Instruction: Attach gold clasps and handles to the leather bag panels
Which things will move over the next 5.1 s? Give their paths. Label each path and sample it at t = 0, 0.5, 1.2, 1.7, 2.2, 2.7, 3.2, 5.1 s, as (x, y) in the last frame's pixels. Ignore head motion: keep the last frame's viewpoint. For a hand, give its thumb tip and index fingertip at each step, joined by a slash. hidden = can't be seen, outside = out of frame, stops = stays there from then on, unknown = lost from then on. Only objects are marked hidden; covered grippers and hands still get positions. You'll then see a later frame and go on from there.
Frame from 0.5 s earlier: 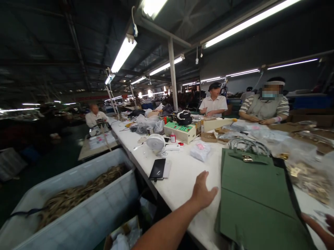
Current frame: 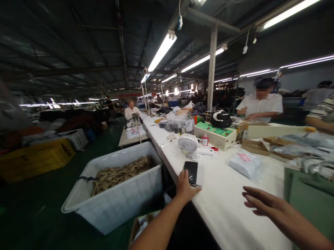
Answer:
stack of green leather bag panels: (313, 205) (313, 205) (313, 205) (313, 205) (313, 205) (313, 205) (313, 205) outside
black notebook: (190, 173) (194, 173) (184, 167) (183, 170) (185, 173) (187, 175) (188, 176) (194, 167)
black pen: hidden hidden hidden (194, 175) (198, 170) (200, 166) (200, 167) hidden
left hand: (200, 190)/(186, 171) (199, 192)/(189, 175) (191, 180)/(183, 170) (185, 176)/(183, 175) unknown
right hand: (248, 198)/(242, 191) (200, 173)/(202, 174) (185, 167)/(185, 168) (191, 174)/(195, 170) (199, 170)/(198, 165) (193, 163)/(194, 167) (193, 165)/(195, 169) (328, 222)/(328, 209)

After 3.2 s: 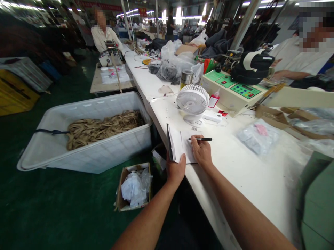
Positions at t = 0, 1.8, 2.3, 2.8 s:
stack of green leather bag panels: (319, 205) outside outside (320, 223)
black notebook: (180, 145) (190, 137) stops
left hand: (182, 154)/(174, 146) (218, 173)/(213, 154) unknown
right hand: (193, 137)/(192, 140) outside outside outside

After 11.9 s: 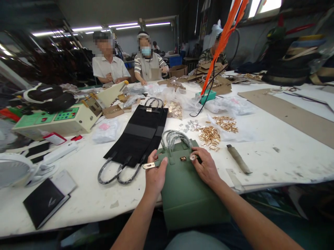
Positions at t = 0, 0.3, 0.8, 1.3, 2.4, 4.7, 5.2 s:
stack of green leather bag panels: (189, 186) (189, 185) (188, 184) (188, 182) (180, 194) hidden hidden
left hand: (165, 158)/(157, 151) (166, 158)/(162, 154) (163, 160)/(167, 159) (163, 161)/(165, 161) (159, 166)/(163, 168) unknown
right hand: (192, 156)/(191, 157) (190, 158)/(191, 157) (204, 150)/(199, 148) (214, 149)/(215, 147) (169, 171)/(170, 170) unknown

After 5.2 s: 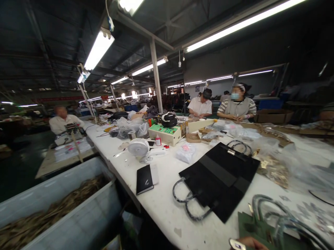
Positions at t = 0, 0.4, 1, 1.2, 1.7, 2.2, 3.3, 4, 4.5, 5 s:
small gold clasp piece: hidden hidden outside outside outside outside outside outside outside (271, 244)

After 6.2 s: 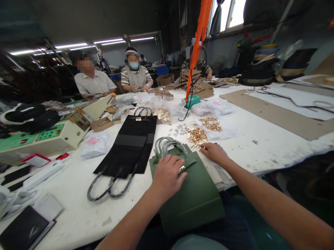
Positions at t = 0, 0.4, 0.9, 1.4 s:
small gold clasp piece: (201, 147) (204, 154) (193, 157) (195, 157)
left hand: (185, 173)/(184, 163) (186, 164)/(185, 163) (187, 156)/(187, 153) (190, 161)/(186, 155)
right hand: (201, 148)/(201, 147) (204, 156)/(205, 159) (193, 157)/(194, 160) (198, 160)/(194, 157)

